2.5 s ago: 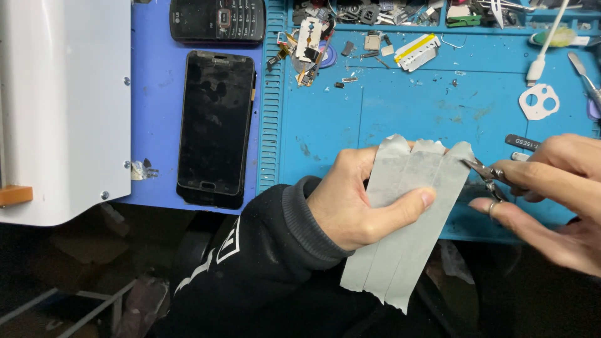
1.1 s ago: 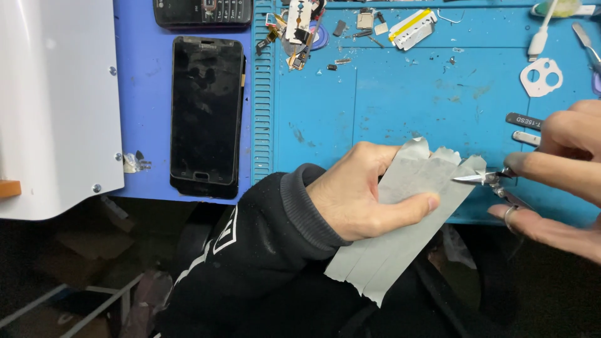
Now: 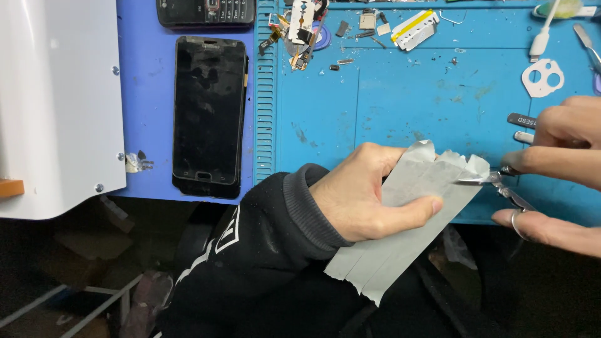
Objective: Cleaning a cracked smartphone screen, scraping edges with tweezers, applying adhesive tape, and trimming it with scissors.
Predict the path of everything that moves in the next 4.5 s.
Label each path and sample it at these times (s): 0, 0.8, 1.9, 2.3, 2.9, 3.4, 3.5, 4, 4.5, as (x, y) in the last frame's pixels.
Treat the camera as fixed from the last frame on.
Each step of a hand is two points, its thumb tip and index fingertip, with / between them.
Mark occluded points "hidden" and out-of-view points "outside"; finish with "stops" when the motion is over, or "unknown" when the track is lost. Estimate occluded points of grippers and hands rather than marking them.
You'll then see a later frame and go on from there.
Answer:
right hand: (514, 228)/(510, 169) (511, 216)/(511, 165) (511, 229)/(504, 167) (516, 213)/(508, 172) (499, 221)/(494, 169) (486, 219)/(486, 170) (489, 219)/(489, 172) (497, 219)/(496, 180) (484, 219)/(487, 179)

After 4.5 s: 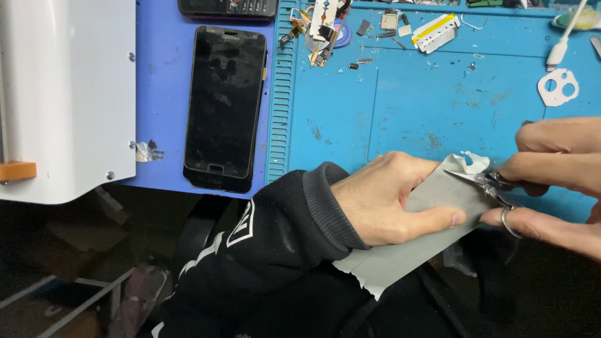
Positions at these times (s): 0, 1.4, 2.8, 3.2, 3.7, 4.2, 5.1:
left hand: (458, 219)/(467, 197) (462, 231)/(459, 209) (459, 219)/(481, 188) (464, 229)/(488, 196) (483, 239)/(508, 209) (463, 169)/(464, 116) (474, 199)/(506, 182)
right hand: (496, 226)/(500, 186) (490, 226)/(497, 186) (524, 228)/(543, 192) (537, 233)/(551, 198) unknown

